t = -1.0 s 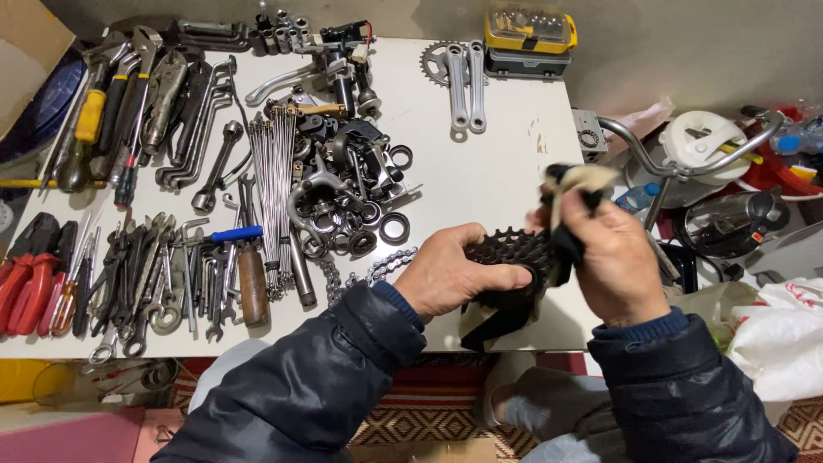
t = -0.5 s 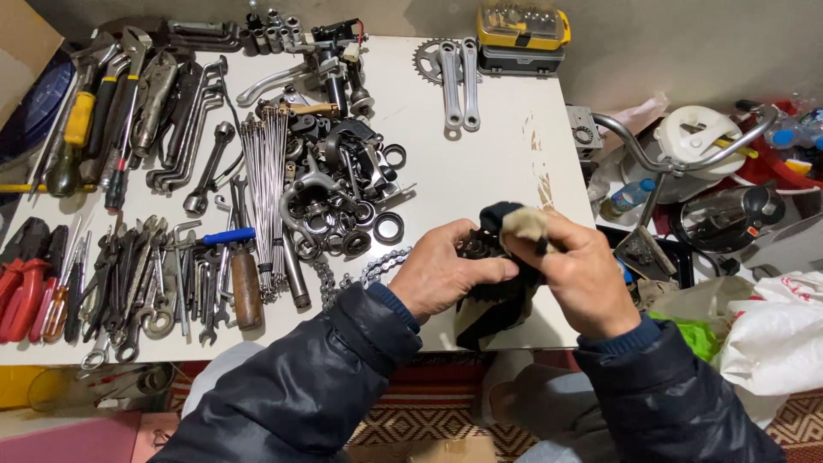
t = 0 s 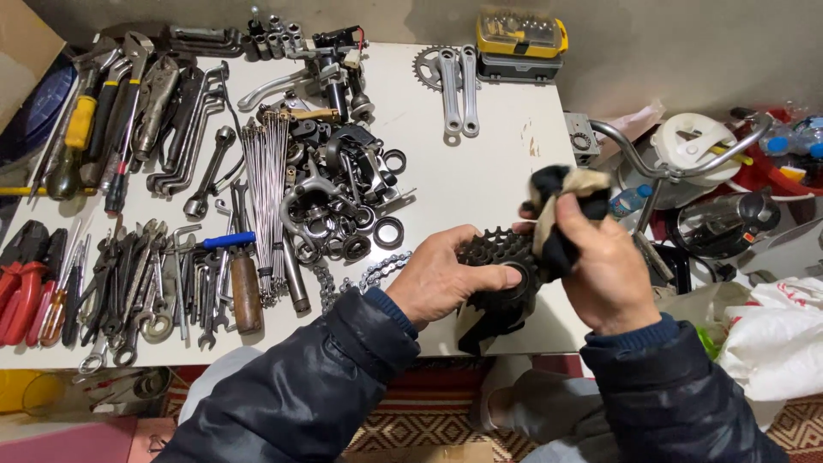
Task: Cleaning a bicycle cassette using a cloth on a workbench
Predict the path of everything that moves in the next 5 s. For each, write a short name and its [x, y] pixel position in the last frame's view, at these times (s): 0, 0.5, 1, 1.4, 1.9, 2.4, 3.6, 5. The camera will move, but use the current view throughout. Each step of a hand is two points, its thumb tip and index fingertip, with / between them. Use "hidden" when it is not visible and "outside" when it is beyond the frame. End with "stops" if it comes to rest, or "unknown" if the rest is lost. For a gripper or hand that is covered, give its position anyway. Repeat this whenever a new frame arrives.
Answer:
black and beige cloth: [557, 231] [553, 243] [538, 246] [551, 233] [558, 236] [539, 243] stops
left hand: [525, 280]/[499, 267] [528, 286]/[501, 272] [524, 267]/[491, 260] [533, 279]/[510, 272] [511, 260]/[499, 250] [518, 259]/[505, 250] [523, 267]/[501, 260] [518, 253]/[489, 251]
right hand: [555, 200]/[541, 206] [542, 187]/[538, 225] [521, 230]/[518, 229] [526, 226]/[534, 220] [578, 190]/[540, 213] [523, 223]/[519, 223] [514, 238]/[515, 222] [539, 216]/[528, 246]

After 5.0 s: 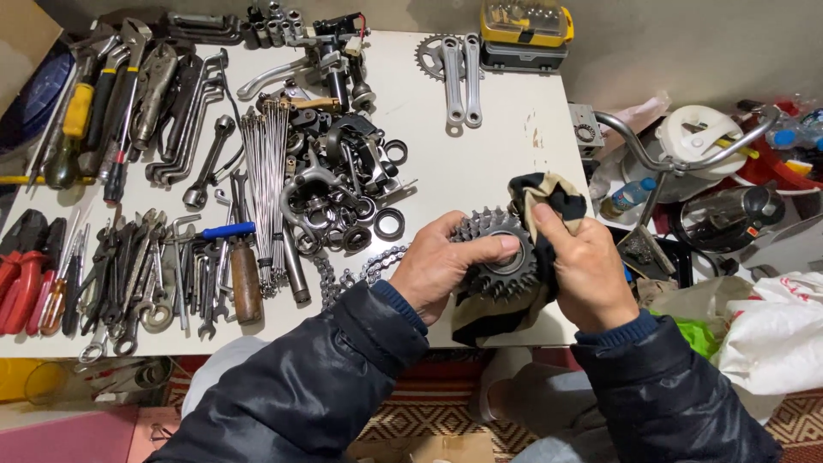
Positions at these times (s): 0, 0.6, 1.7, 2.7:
black and beige cloth: [540, 238] [540, 237] [547, 231] [512, 239]
left hand: [521, 243]/[492, 241] [512, 235]/[485, 235] [518, 234]/[498, 237] [483, 203]/[496, 215]
right hand: [542, 206]/[531, 237] [536, 211]/[526, 218] [535, 215]/[531, 205] [520, 230]/[511, 236]

